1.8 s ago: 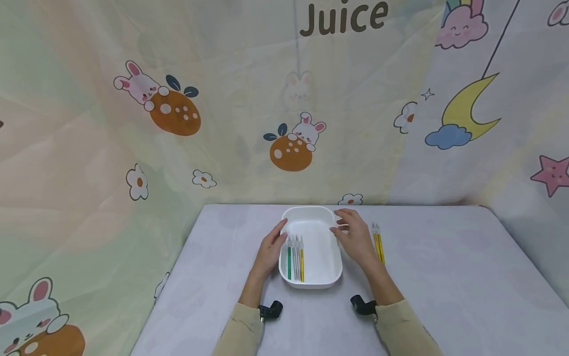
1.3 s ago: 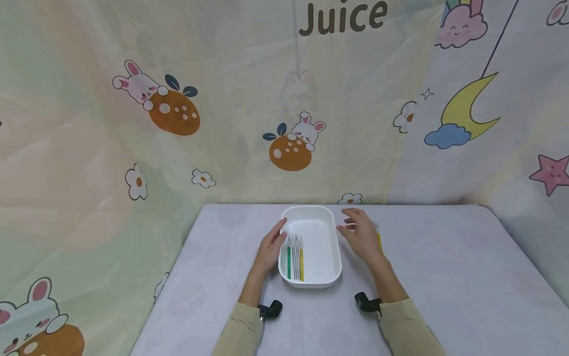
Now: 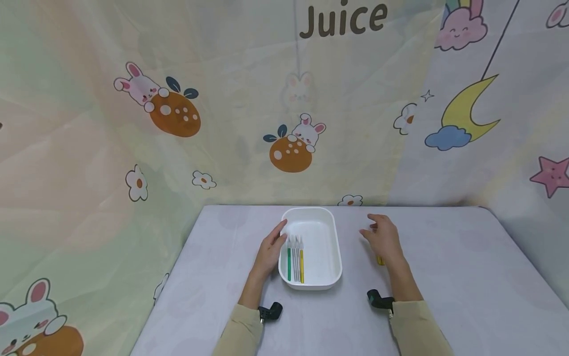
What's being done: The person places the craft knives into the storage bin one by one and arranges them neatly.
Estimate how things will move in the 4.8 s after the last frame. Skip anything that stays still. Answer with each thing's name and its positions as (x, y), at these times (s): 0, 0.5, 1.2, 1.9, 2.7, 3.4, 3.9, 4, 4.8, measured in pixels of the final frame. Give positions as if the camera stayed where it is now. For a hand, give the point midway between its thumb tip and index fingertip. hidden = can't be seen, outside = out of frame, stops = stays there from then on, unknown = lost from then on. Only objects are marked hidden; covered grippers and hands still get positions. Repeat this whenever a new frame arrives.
yellow craft knife: (378, 256) (378, 256) (377, 245) (370, 242) (364, 248) (364, 248) (363, 247) (362, 247) (356, 246)
right hand: (367, 224) (370, 229) (369, 232) (363, 238) (360, 240) (361, 238) (359, 236) (358, 235) (356, 228)

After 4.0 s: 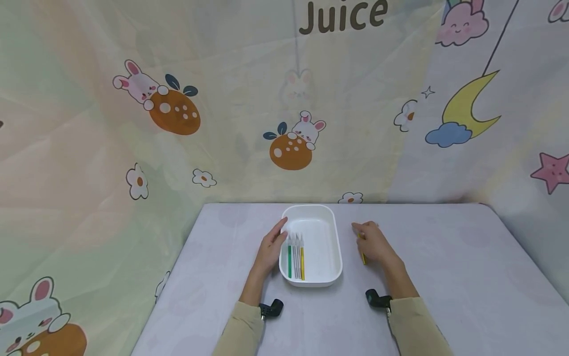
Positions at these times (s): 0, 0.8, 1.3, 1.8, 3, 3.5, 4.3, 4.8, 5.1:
yellow craft knife: (363, 244) (356, 244) (355, 241) (354, 236) (344, 226) (336, 227) (325, 229) (319, 230) (315, 231)
right hand: (358, 233) (356, 226) (355, 222) (355, 219) (345, 213) (337, 215) (325, 216) (320, 217) (315, 218)

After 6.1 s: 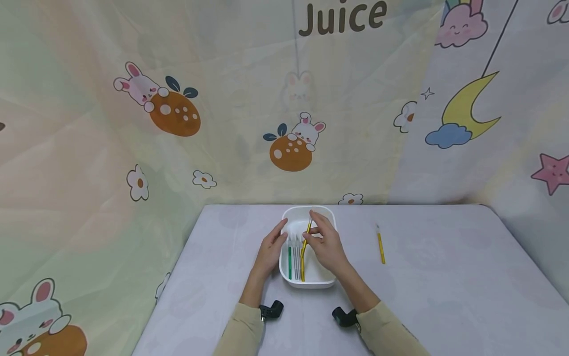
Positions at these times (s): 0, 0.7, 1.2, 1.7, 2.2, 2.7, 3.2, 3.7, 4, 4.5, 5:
yellow craft knife: (307, 235) (308, 239) (308, 242) (307, 243) (307, 244) (307, 250) (307, 256) stops
right hand: (307, 223) (308, 227) (307, 230) (306, 231) (307, 232) (305, 238) (304, 245) (304, 249) (303, 250) (302, 251) (303, 245)

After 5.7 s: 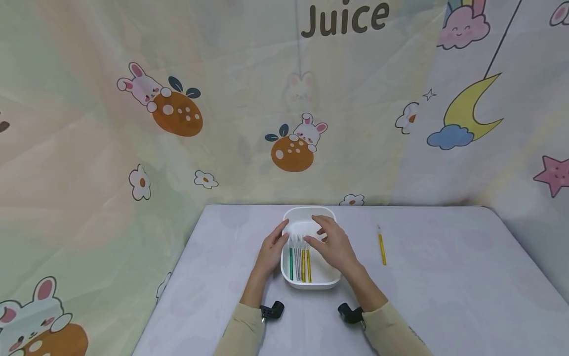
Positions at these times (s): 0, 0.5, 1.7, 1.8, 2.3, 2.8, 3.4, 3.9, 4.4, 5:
right hand: (310, 228) (324, 220) (348, 215) (350, 215) (357, 216) (364, 216) (371, 216) (375, 220) (375, 225) (372, 230)

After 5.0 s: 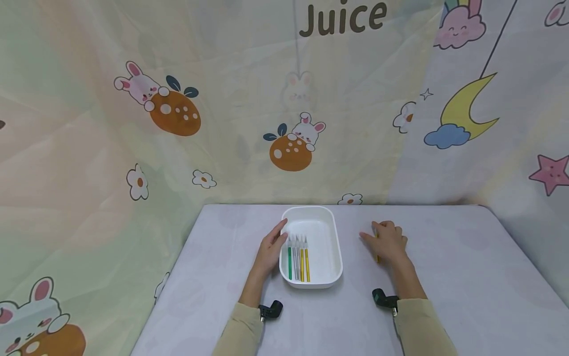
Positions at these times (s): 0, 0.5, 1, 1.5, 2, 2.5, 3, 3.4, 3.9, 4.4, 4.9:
yellow craft knife: (378, 245) (379, 245) (372, 243) (369, 243) (370, 241) (363, 231) (358, 228) (353, 224) (343, 222) (334, 226) (326, 233)
right hand: (370, 229) (374, 228) (372, 229) (370, 230) (370, 225) (364, 220) (358, 216) (354, 211) (345, 212) (335, 214) (325, 219)

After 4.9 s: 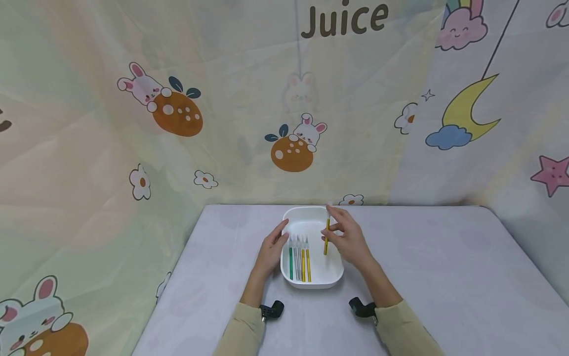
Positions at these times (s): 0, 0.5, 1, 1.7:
yellow craft knife: (327, 233) (320, 238) (316, 242) (315, 252)
right hand: (326, 220) (317, 226) (313, 231) (310, 242)

